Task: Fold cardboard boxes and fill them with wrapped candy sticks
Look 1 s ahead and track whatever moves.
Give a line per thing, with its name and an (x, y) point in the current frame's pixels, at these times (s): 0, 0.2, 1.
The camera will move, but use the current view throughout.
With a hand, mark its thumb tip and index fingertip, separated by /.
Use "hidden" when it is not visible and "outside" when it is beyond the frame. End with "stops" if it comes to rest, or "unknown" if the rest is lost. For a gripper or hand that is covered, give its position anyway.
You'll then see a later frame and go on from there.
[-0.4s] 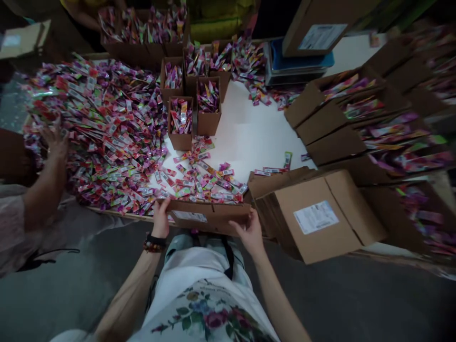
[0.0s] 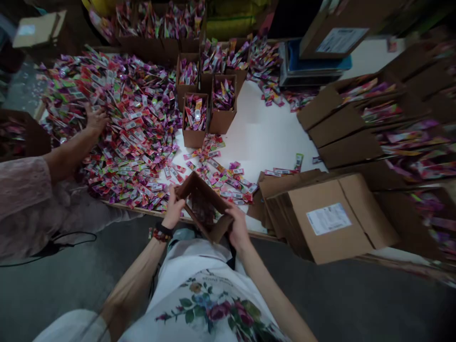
folding cardboard box with white label: (204, 205) (198, 209) (202, 222)
left hand: (184, 201)/(181, 187) (187, 207)/(183, 182) (201, 234)/(206, 197)
right hand: (225, 207)/(220, 200) (212, 202)/(224, 187) (199, 245)/(197, 210)

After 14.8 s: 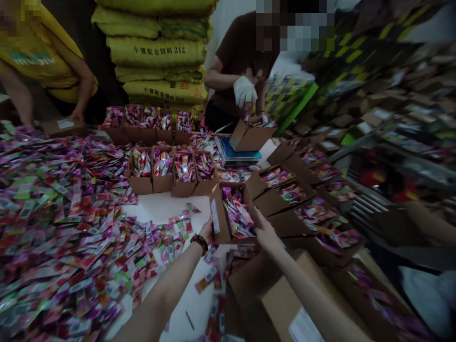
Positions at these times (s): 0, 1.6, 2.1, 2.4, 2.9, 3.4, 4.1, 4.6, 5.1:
folding cardboard box with white label: (234, 214) (221, 177) stops
folding cardboard box with white label: (299, 309) hidden outside outside outside outside outside outside outside
left hand: (216, 215)/(223, 222) outside/(278, 333) outside/(267, 311) outside/(272, 339) outside outside outside/(118, 322) outside/(151, 315) (105, 262)/(107, 261)

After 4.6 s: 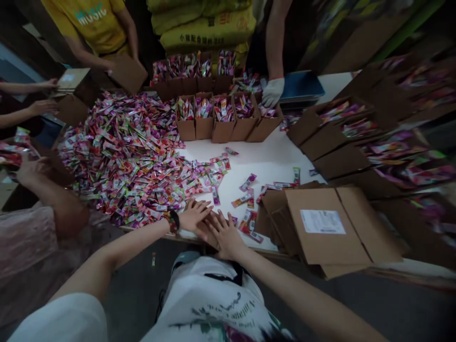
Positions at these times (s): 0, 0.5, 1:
folding cardboard box with white label: (207, 232) (203, 222) (200, 221)
left hand: (204, 223)/(206, 202) (171, 180)/(172, 181) (164, 262)/(151, 246)
right hand: (212, 257)/(205, 220) (212, 249)/(205, 219) (215, 247)/(205, 218)

